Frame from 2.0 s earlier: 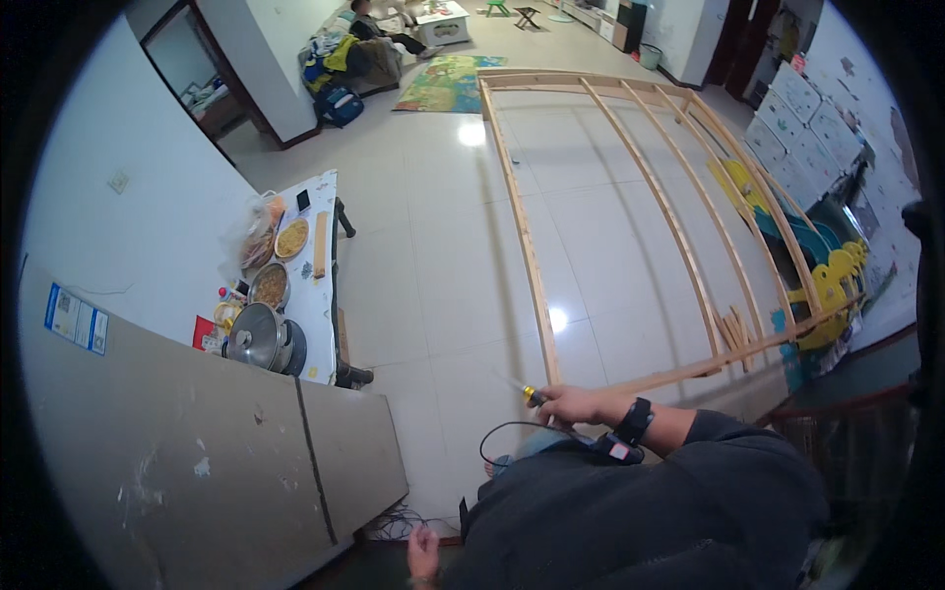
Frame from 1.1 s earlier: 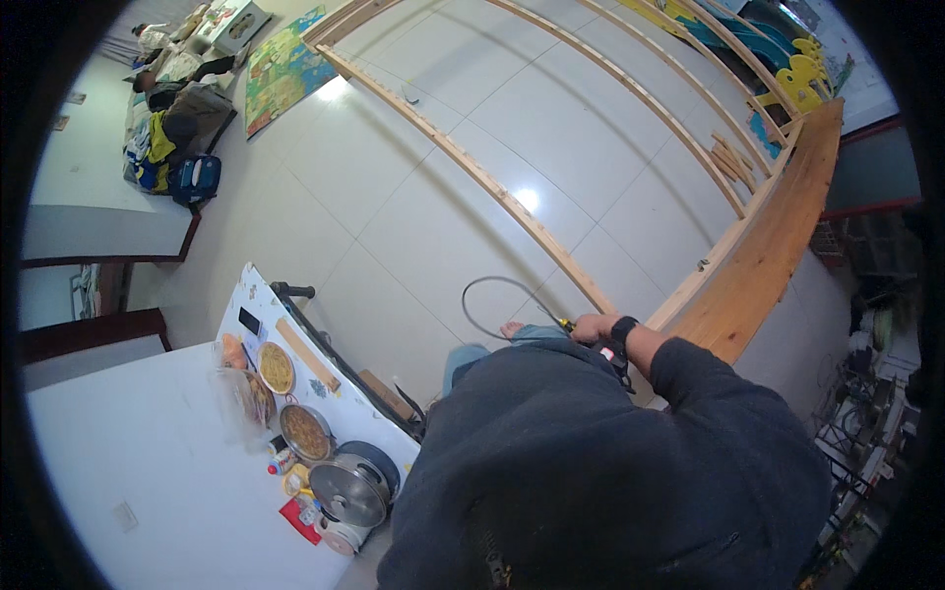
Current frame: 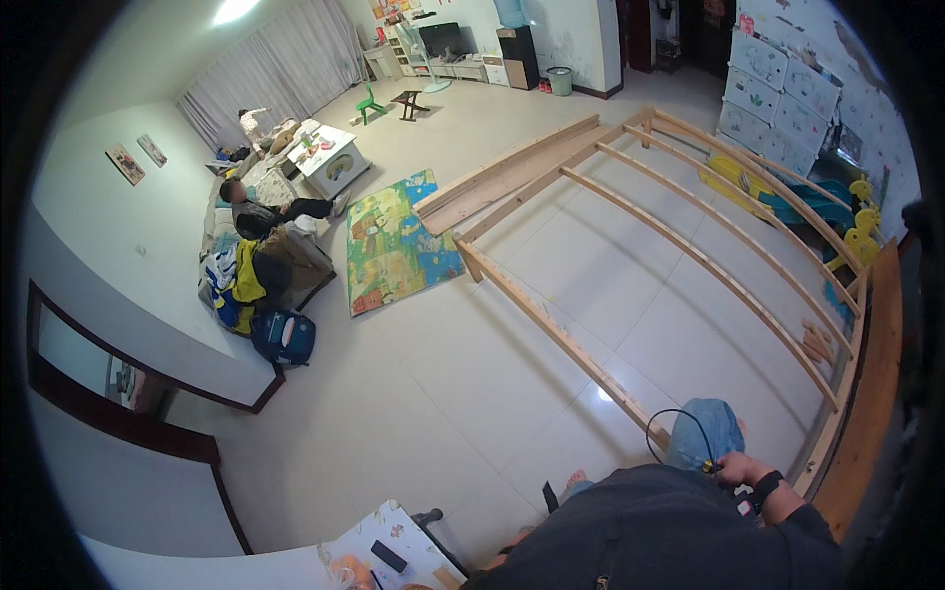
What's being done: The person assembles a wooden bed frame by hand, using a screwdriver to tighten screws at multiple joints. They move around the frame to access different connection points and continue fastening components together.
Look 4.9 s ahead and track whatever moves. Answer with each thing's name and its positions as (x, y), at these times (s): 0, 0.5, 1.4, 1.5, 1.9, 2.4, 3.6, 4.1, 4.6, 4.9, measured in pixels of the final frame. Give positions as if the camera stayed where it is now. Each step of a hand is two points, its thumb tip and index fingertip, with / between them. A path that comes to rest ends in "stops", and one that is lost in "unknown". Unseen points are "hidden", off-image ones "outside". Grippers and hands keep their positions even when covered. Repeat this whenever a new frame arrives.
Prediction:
yellow and black screwdriver: (707, 468) (716, 375) (715, 278) (714, 268) (709, 234) (668, 178) (577, 178) stops
left hand: (541, 497)/(532, 483) (520, 141)/(476, 120) (558, 424)/(557, 428) (555, 362)/(546, 372) (542, 209)/(533, 207) (548, 198)/(540, 204) (558, 165)/(555, 172) stops
right hand: (715, 481)/(717, 478) (724, 385)/(725, 390) (742, 313)/(741, 322) (742, 292)/(740, 300) (708, 234)/(713, 243) (672, 179)/(676, 178) (581, 178)/(581, 182) stops

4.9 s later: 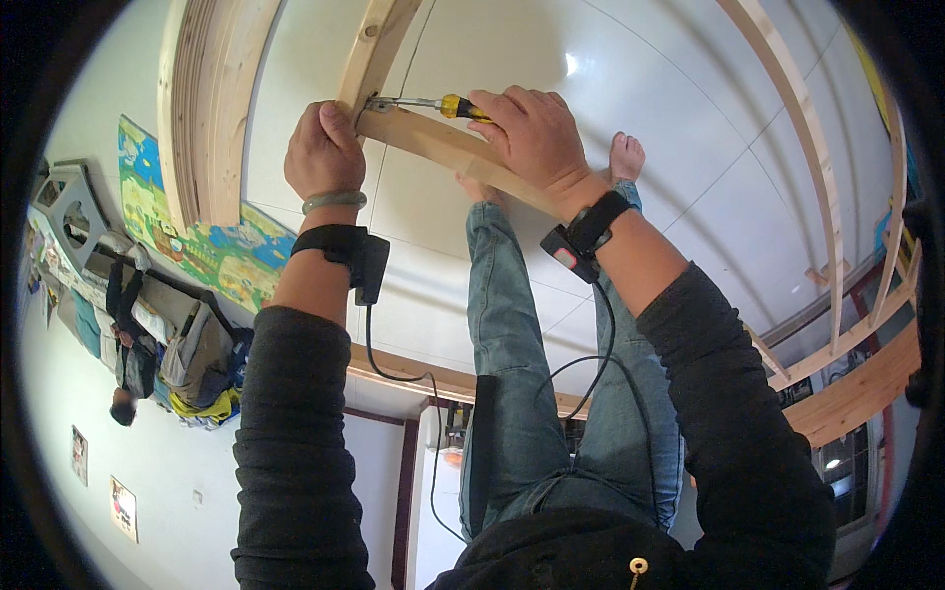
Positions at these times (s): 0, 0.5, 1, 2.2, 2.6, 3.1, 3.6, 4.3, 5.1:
left hand: (329, 105)/(339, 117) (335, 101)/(343, 112) (334, 100)/(341, 112) (332, 103)/(340, 114) (335, 103)/(341, 114) (334, 102)/(341, 115) (334, 103)/(342, 114) (360, 93)/(364, 90) (330, 93)/(320, 90)
right hand: (475, 119)/(483, 100) (516, 109)/(500, 143) (495, 126)/(508, 113) (518, 87)/(503, 114) (516, 91)/(504, 112) (498, 122)/(505, 138) (506, 93)/(503, 102) (489, 114)/(500, 109) (484, 131)/(474, 148)

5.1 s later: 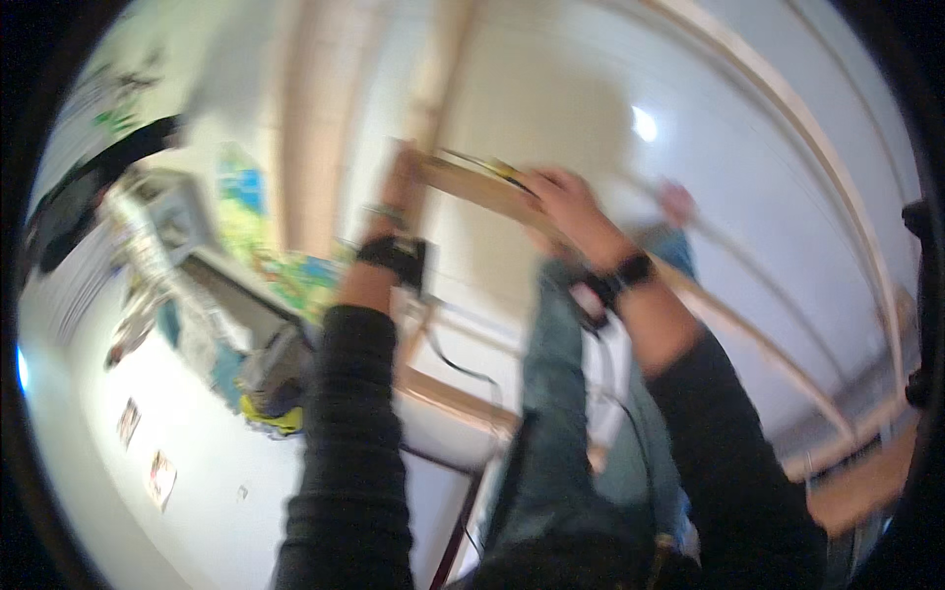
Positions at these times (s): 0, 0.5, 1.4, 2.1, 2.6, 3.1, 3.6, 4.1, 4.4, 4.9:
yellow and black screwdriver: (498, 168) (535, 170) (498, 175) (490, 177) (486, 174) (486, 170) (478, 180) (500, 97) (500, 97) (468, 74)
left hand: (408, 154)/(402, 151) (177, 147)/(186, 138) (412, 102)/(416, 112) (417, 101)/(420, 113) (417, 101)/(426, 121) (415, 104)/(421, 118) (416, 103)/(423, 122) (414, 107)/(424, 122) (415, 112)/(423, 129) (425, 119)/(433, 135)
right hand: (525, 185)/(520, 200) (570, 191)/(563, 181) (512, 187)/(520, 188) (509, 185)/(518, 188) (507, 172)/(514, 192) (509, 163)/(523, 146) (508, 185)/(516, 173) (522, 154)/(525, 170) (600, 164)/(606, 166) (526, 85)/(512, 69)

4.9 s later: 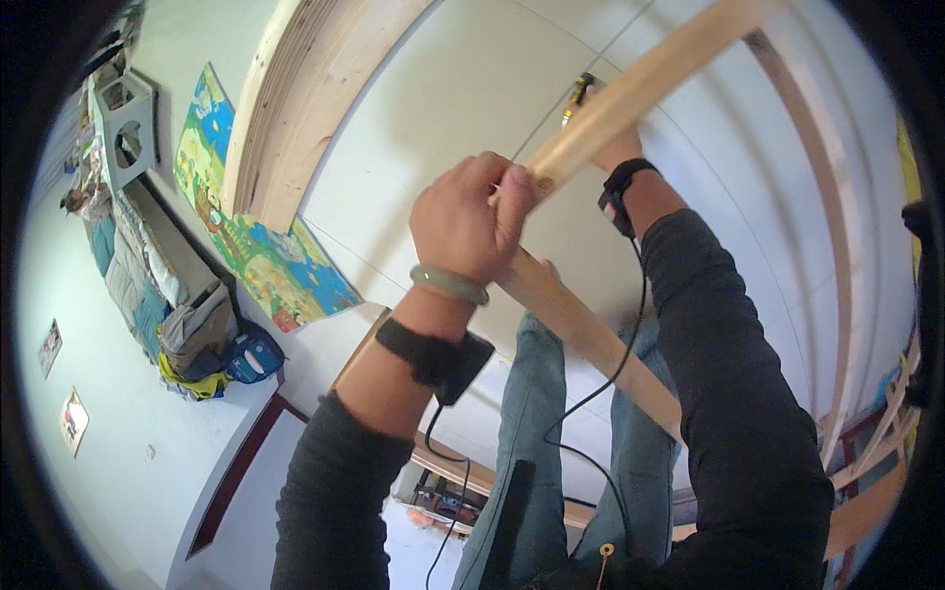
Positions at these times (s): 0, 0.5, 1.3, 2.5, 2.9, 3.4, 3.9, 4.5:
yellow and black screwdriver: (571, 108) (645, 184) (654, 365) (618, 350) (643, 351) (643, 373) (630, 377) (647, 358)
left hand: (520, 168)/(508, 184) (509, 162)/(504, 181) (483, 146)/(481, 158) stops
right hand: (591, 126)/(583, 100) (624, 194)/(630, 202) (580, 285)/(583, 284) (547, 302)/(560, 295) (604, 281)/(609, 275) (599, 285)/(564, 309) (580, 301)/(548, 323) (609, 271)/(604, 260)

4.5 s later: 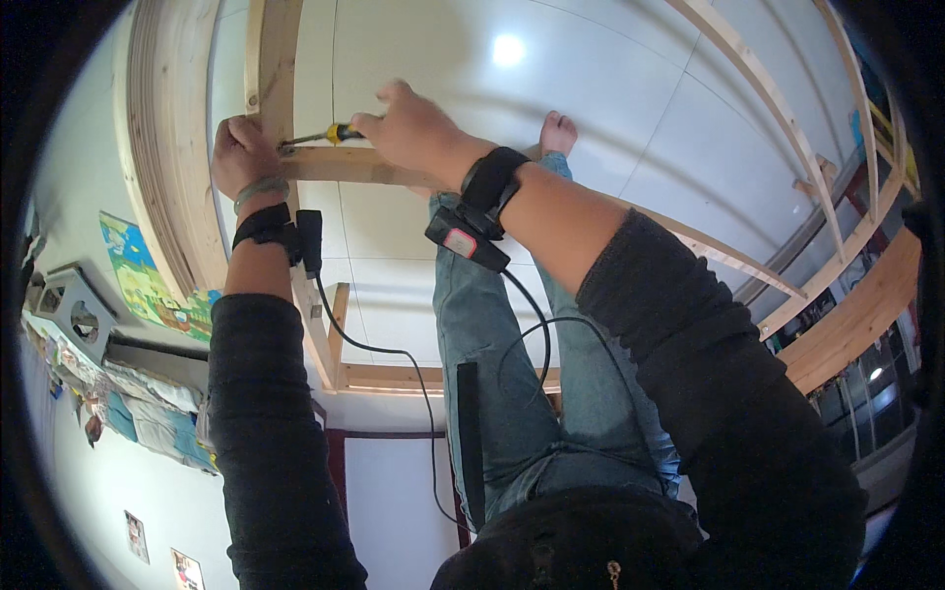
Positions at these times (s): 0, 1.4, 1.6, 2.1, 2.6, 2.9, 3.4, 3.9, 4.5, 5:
yellow and black screwdriver: (334, 133) (330, 134) (333, 143) (334, 123) (337, 130) (341, 134) (348, 124) (326, 116) (501, 95) (529, 164)
left hand: (236, 118)/(252, 123) (235, 115)/(247, 121) (240, 111)/(251, 117) (162, 269)/(176, 253) (281, 173)/(264, 168) (287, 159)/(267, 159) (301, 163)/(268, 151) (333, 184)/(280, 142) (332, 177)/(286, 134) (306, 164)/(273, 134)
right hand: (372, 115)/(373, 112) (385, 103)/(364, 130) (379, 116)/(372, 154) (377, 122)/(383, 98) (373, 122)/(375, 121) (389, 147)/(391, 131) (380, 120)/(403, 119) (330, 89)/(366, 99) (509, 128)/(511, 127) (542, 197)/(518, 193)

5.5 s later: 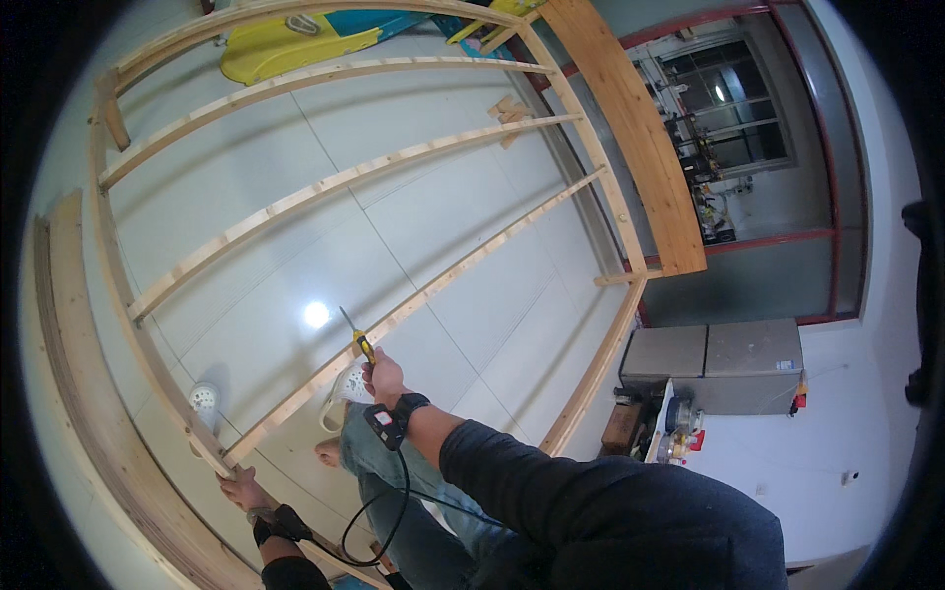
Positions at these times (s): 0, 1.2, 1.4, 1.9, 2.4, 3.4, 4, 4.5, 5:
yellow and black screwdriver: (359, 336) (310, 393) (314, 399) (356, 348) (160, 222) (170, 335) (307, 287) (461, 112) hidden
left hand: (246, 470)/(215, 470) (251, 483)/(229, 481) (253, 489)/(234, 487) (277, 506)/(263, 501) outside (581, 413)/(572, 416) (537, 530)/(524, 541) (450, 579)/(437, 589) outside
right hand: (378, 348)/(367, 359) (332, 395)/(336, 383) (333, 403)/(343, 393) (368, 358)/(375, 369) (165, 236)/(190, 228) (161, 344)/(182, 327) (319, 292)/(318, 278) (467, 119)/(476, 126) (514, 231)/(516, 230)

